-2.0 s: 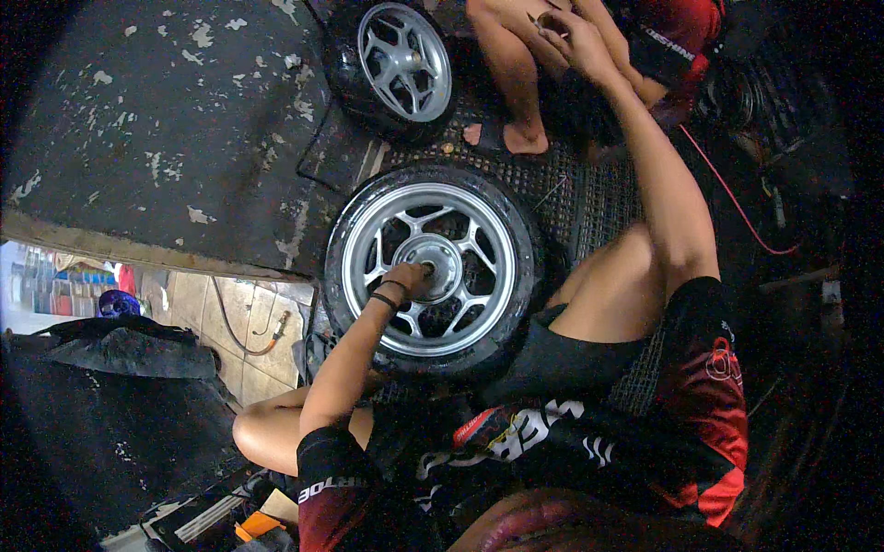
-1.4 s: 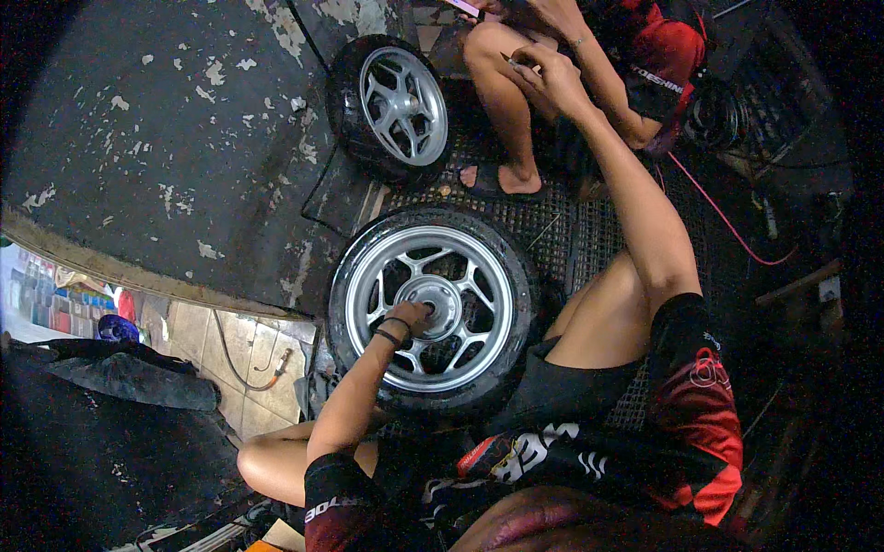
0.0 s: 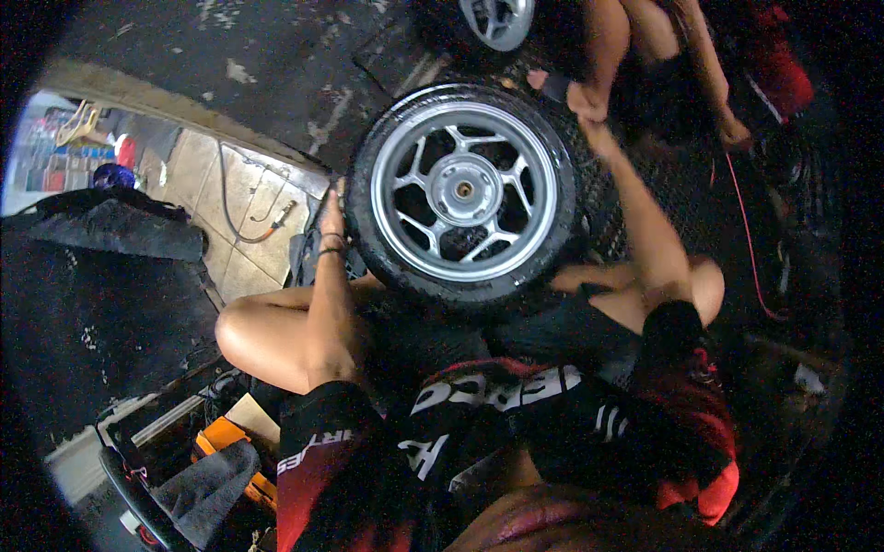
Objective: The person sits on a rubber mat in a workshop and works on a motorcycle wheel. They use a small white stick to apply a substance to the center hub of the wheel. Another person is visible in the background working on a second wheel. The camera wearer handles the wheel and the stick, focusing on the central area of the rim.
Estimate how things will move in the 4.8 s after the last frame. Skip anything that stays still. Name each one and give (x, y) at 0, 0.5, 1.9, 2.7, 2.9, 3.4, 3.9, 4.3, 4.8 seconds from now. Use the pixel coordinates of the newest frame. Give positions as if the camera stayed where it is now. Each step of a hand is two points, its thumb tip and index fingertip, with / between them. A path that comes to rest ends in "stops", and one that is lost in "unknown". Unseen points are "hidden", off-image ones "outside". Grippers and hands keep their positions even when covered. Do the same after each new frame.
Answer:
left hand: (337, 181)/(351, 192) (338, 187)/(359, 193) (326, 172)/(344, 169) (462, 173)/(466, 169) (464, 171)/(465, 169) (440, 153)/(441, 148) (437, 171)/(443, 162) (457, 175)/(460, 171) (462, 179)/(466, 174)
right hand: (586, 113)/(595, 115) (577, 147)/(564, 157) (568, 118)/(559, 118) (544, 125)/(561, 119) stops

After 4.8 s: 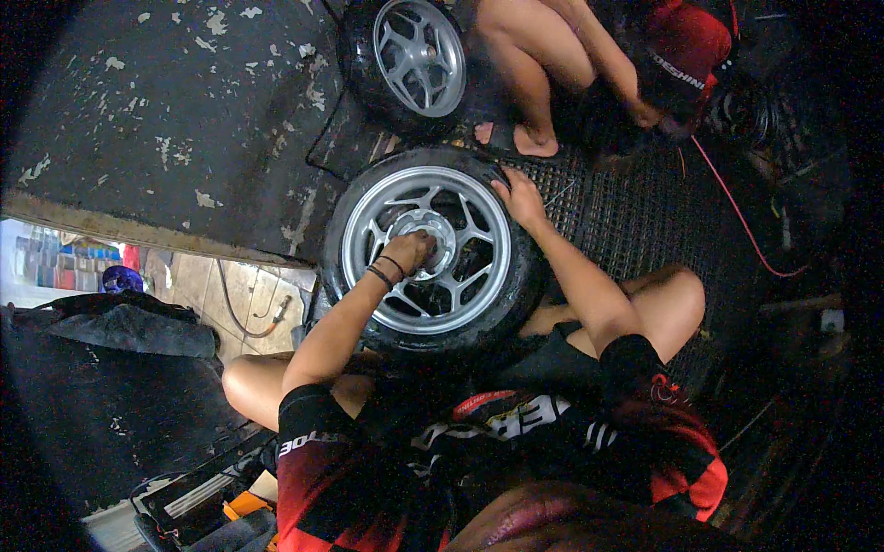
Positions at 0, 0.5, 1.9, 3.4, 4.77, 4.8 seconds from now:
left hand: (426, 251)/(429, 245) (420, 247)/(422, 236) (416, 239)/(413, 237) (254, 292)/(247, 284) (257, 248)/(250, 245) (260, 242)/(253, 239)
right hand: (496, 182)/(506, 166) (495, 181)/(507, 166) (497, 182)/(508, 167) (466, 129)/(470, 118) (482, 69)/(479, 66) (485, 68)/(484, 65)

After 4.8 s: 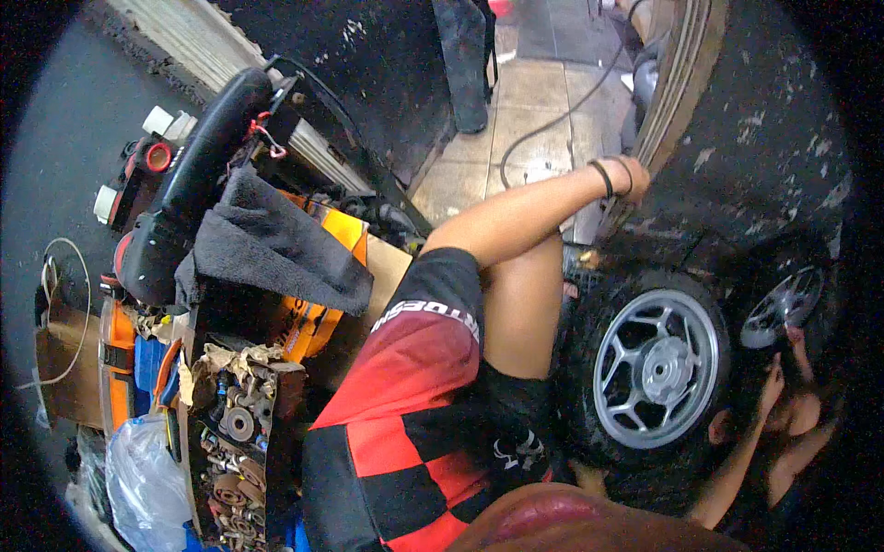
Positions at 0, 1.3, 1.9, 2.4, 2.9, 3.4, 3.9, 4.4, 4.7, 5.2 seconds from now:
left hand: (632, 200)/(627, 188) (611, 199)/(605, 194) (598, 216)/(595, 203) (611, 225)/(609, 213) (614, 228)/(613, 218) (613, 227)/(611, 219) (629, 239)/(628, 231) (637, 259)/(640, 252) (642, 266)/(647, 259) (647, 268)/(652, 262)
right hand: (776, 360)/(775, 355) (768, 348)/(770, 343) (752, 380)/(748, 384) (741, 403)/(734, 408) (733, 411)/(726, 412) (733, 410)/(728, 408) (698, 402)/(699, 398) (659, 393)/(670, 389) (646, 395)/(665, 392) (648, 391)/(660, 394)

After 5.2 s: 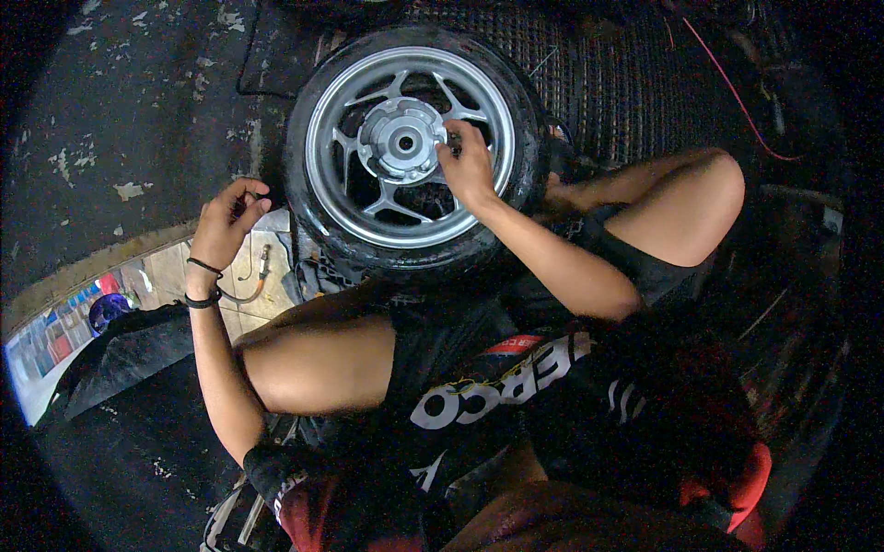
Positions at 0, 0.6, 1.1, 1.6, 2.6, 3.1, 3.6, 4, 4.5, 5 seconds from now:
left hand: (265, 203)/(261, 190) (270, 199)/(266, 188) (348, 174)/(346, 164) (393, 180)/(391, 175) (389, 184)/(389, 179) (372, 188)/(375, 178) (382, 183)/(385, 179) (388, 181)/(391, 178) (395, 180)/(399, 176) (296, 171)/(287, 167)
right hand: (442, 144)/(450, 124) (432, 146)/(433, 134) (445, 133)/(445, 129) (437, 133)/(439, 133) (442, 131)/(442, 130) (447, 129)/(446, 129) (449, 132)/(450, 131) (448, 130)/(450, 130) (448, 129)/(451, 130) (460, 82)/(458, 83)

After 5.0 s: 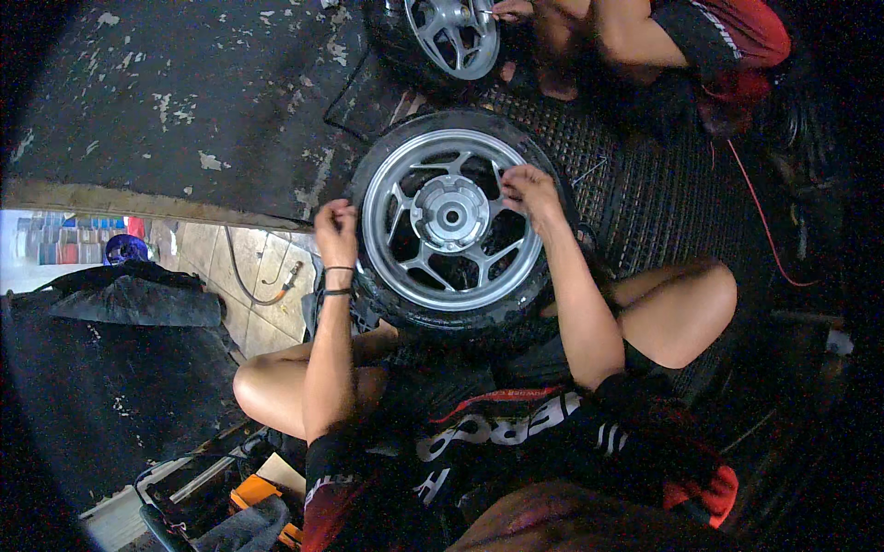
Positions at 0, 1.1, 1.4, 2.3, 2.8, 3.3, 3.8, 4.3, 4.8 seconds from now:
small white stick: hidden hidden hidden hidden (541, 157) (541, 150) (536, 147) (532, 146) (527, 145)
left hand: (355, 208)/(349, 201) (351, 216)/(337, 215) stops
right hand: (514, 176)/(511, 176) (519, 39)/(520, 22) (512, 30)/(508, 17) (521, 204)/(513, 198) (525, 196)/(511, 193) (519, 193)/(503, 192) (515, 195)/(500, 197) stops

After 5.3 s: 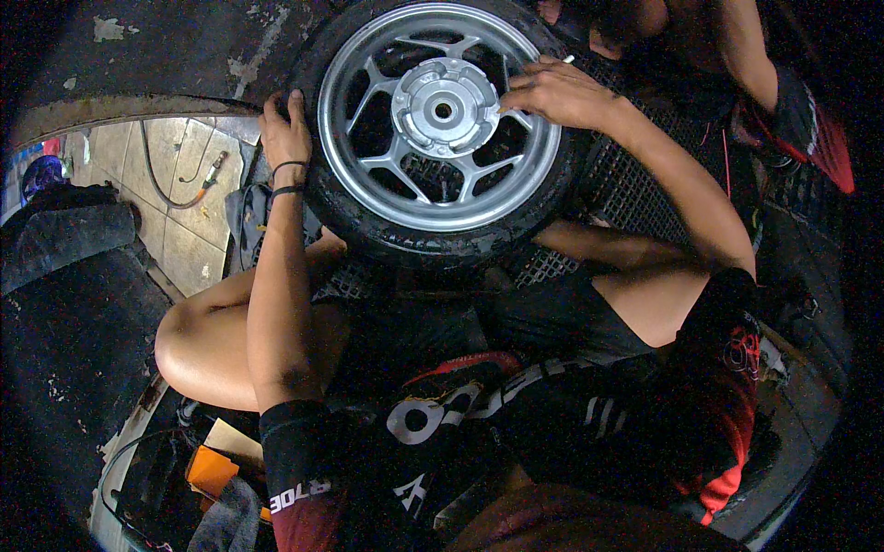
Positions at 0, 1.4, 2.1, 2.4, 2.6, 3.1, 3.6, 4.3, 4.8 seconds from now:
small white stick: (568, 59) (504, 125) (505, 126) (501, 128) (488, 147) (532, 125) (559, 127) (493, 121) (503, 120)
right hand: (523, 107)/(504, 105) (516, 127)/(511, 119) (512, 133)/(506, 126) (507, 133)/(502, 125) (496, 150)/(491, 142) (532, 128)/(529, 121) (560, 128)/(555, 129) (506, 129)/(499, 137) (510, 127)/(506, 133)

